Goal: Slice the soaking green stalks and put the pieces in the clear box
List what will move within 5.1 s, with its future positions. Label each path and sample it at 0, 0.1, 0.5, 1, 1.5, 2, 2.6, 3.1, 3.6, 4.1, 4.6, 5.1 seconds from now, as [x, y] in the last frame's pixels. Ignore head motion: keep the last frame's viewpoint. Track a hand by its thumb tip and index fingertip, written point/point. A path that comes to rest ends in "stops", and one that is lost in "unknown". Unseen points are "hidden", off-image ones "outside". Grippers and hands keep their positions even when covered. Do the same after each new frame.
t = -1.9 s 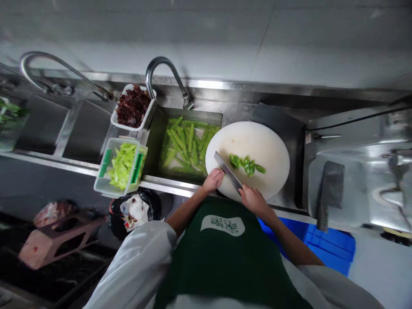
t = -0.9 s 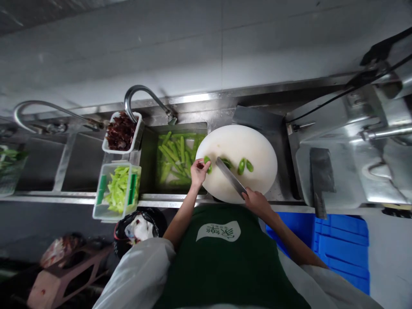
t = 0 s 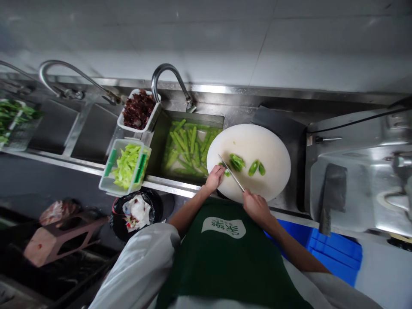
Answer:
steel cleaver with black handle: [232, 173] [230, 173] [230, 170] [228, 171] [228, 174] [227, 171] [228, 172] [229, 183] [231, 182] [233, 174] stops
green stalk chunk: [254, 168] [254, 168] [254, 168] [254, 168] [254, 168] [254, 168] [254, 168] [254, 168] [258, 158] [223, 168] [225, 171] [225, 170]
left hand: [224, 171]/[228, 170] [224, 171]/[228, 170] [224, 172]/[227, 170] [222, 172]/[226, 170] [222, 172]/[226, 171] [221, 173]/[225, 171] [222, 173]/[225, 171] [248, 163]/[256, 165] [254, 161]/[257, 157] [225, 170]/[224, 167] [225, 171]/[228, 173] [225, 172]/[229, 171]

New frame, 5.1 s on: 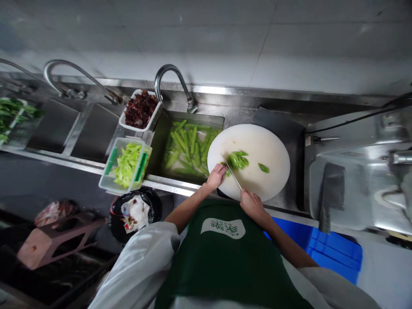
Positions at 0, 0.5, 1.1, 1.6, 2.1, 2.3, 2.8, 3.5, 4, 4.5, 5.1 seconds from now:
steel cleaver with black handle: [232, 173] [233, 173] [230, 171] [230, 170] [228, 171] [229, 172] [228, 171] [239, 177] [231, 175] [242, 172] [238, 175]
green stalk chunk: [263, 168] [263, 168] [263, 168] [263, 168] [263, 168] [263, 168] [263, 168] [263, 168] [248, 165] [231, 161] [227, 168]
left hand: [226, 171]/[230, 170] [225, 171]/[230, 170] [226, 171]/[229, 170] [224, 171]/[228, 171] [224, 172]/[228, 171] [222, 172]/[227, 171] [223, 173]/[227, 171] [233, 161]/[236, 157] [261, 172]/[271, 169] [239, 163]/[233, 159] [229, 171]/[230, 172]
right hand: [248, 198]/[244, 196] [245, 195]/[243, 194] [242, 194]/[241, 194] [243, 194]/[240, 193] [241, 193]/[239, 193] [241, 192]/[240, 192] [240, 191]/[239, 192] [246, 190]/[246, 192] [244, 194]/[243, 193] [251, 191]/[251, 193] [250, 196]/[248, 198]

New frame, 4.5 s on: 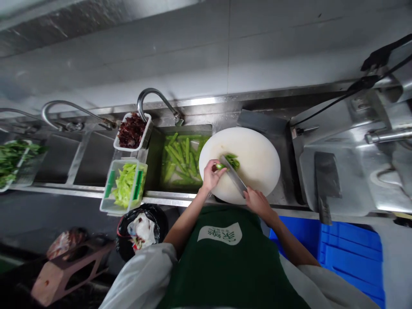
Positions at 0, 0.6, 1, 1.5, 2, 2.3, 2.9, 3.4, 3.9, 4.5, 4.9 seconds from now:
green stalk chunk: [220, 166] [219, 173] [220, 172] [220, 174] [219, 173] [220, 173] [218, 174] [218, 174] hidden hidden hidden
left hand: [227, 167]/[222, 164] [220, 176]/[222, 177] [220, 175]/[224, 177] [220, 176]/[224, 175] [220, 177]/[223, 175] [220, 178]/[223, 175] stops
right hand: [245, 193]/[246, 195] [244, 198]/[244, 200] [249, 200]/[250, 200] [247, 198]/[249, 200] stops

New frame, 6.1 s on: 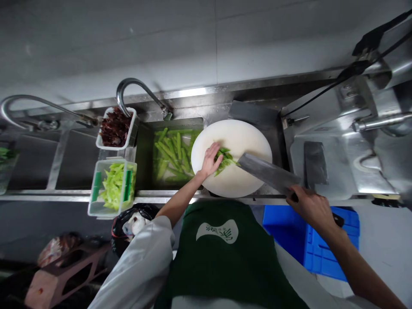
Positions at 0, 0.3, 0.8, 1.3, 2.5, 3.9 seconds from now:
steel cleaver with black handle: [268, 174] [269, 172] [259, 162] [245, 163] [208, 172] [229, 173]
pile of green stalk slices: [224, 160] [219, 159] [222, 163] [223, 161] [209, 158] [112, 186]
left hand: [223, 158]/[225, 146] [240, 175]/[246, 162] [230, 163]/[233, 158] [227, 167]/[221, 153] [211, 164]/[208, 153] [166, 180]/[172, 179]
right hand: [289, 196]/[289, 192] [284, 191]/[286, 186] [266, 178]/[272, 182] [248, 181]/[253, 182] [205, 189]/[212, 190] [227, 193]/[230, 195]

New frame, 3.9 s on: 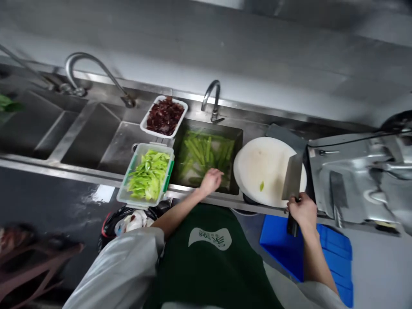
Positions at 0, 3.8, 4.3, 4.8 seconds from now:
steel cleaver with black handle: [293, 179] [286, 189] stops
small dark red-brown food piece: hidden hidden [228, 156] [249, 166]
left hand: [219, 176]/[224, 176] [230, 165]/[231, 170] [228, 155]/[231, 153] [253, 168]/[253, 167]
right hand: [289, 196]/[290, 199] [278, 204]/[281, 214] [277, 202]/[281, 213] [281, 203]/[283, 212]

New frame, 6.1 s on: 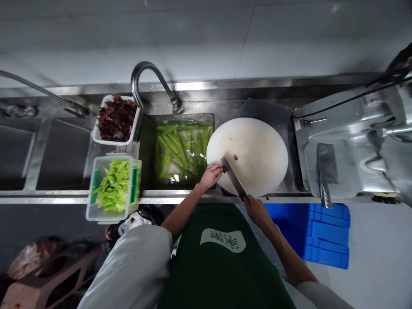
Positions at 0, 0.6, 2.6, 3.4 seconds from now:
steel cleaver with black handle: [234, 179] [258, 173] [251, 178] [275, 182]
small dark red-brown food piece: [223, 169] [214, 157] hidden hidden
left hand: [223, 172]/[225, 172] [220, 157]/[223, 157] [110, 110]/[116, 115] [223, 173]/[225, 175]
right hand: [246, 200]/[245, 204] [266, 193]/[266, 199] [258, 196]/[257, 201] [275, 203]/[274, 211]

